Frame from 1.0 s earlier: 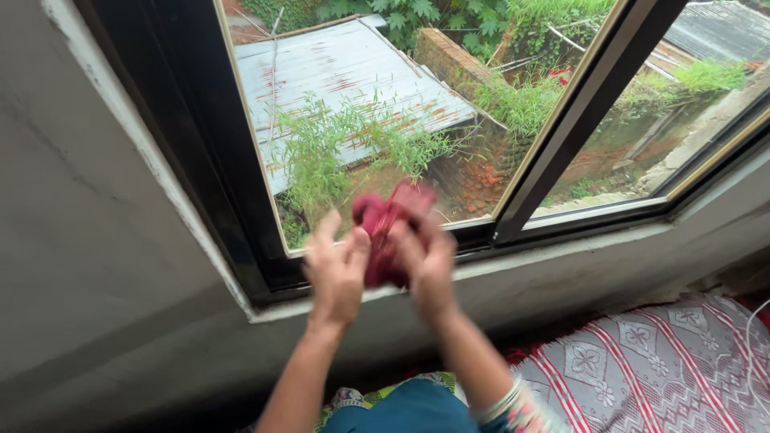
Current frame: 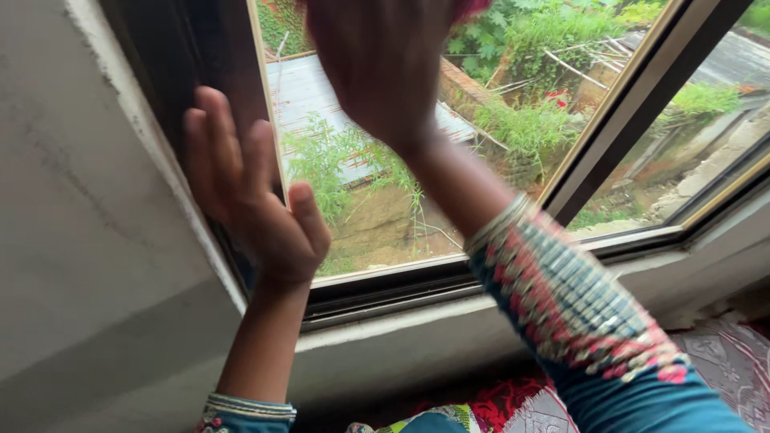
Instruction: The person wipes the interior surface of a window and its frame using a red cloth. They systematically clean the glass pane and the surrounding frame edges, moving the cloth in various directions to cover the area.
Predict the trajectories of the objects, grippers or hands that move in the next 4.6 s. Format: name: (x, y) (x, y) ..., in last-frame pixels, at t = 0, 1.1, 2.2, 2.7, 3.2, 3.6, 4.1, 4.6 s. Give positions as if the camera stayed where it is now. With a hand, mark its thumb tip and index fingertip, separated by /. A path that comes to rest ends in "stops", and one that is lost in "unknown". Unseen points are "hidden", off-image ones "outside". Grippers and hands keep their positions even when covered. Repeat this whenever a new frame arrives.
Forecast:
red cloth: (391, 6) (355, 167) (419, 258) (342, 277) (447, 264) (364, 282) (422, 273) (494, 270)
left hand: (295, 181)/(261, 122) (283, 159)/(260, 115) (284, 163)/(263, 127) (281, 164)/(263, 131) (282, 165)/(264, 129) (275, 170)/(255, 136) (278, 167)/(264, 135) (287, 169)/(267, 133)
right hand: (324, 27)/(337, 13) (344, 181)/(327, 167) (402, 262)/(435, 248) (320, 293)/(342, 261) (428, 259)/(466, 247) (364, 289)/(368, 266) (408, 280)/(430, 260) (482, 279)/(490, 258)

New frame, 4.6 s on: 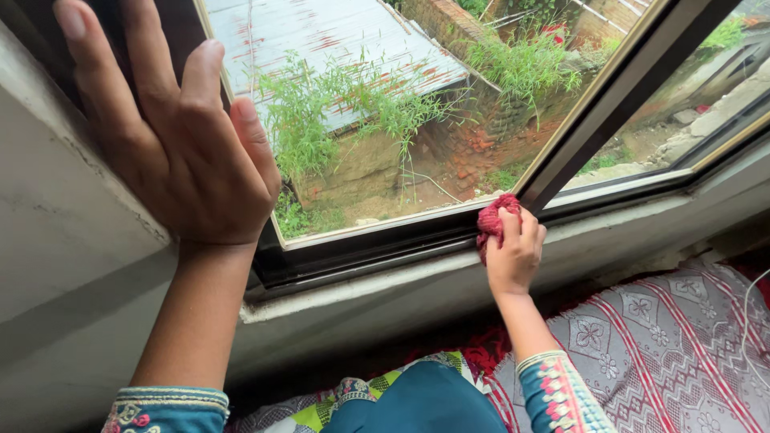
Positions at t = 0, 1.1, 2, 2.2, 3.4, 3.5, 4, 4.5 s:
red cloth: (497, 224) (385, 249) (471, 232) (490, 228) (572, 197) (605, 161) (563, 197) outside
left hand: (240, 99)/(207, 47) (252, 114)/(225, 62) (456, 221)/(461, 198) (484, 219)/(490, 197) (475, 245)/(504, 220) stops
right hand: (482, 233)/(492, 210) (379, 259)/(389, 241) (422, 249)/(431, 228) (481, 241)/(493, 226) (589, 181)/(600, 171) (628, 132)/(636, 131) (544, 190)/(593, 173) outside

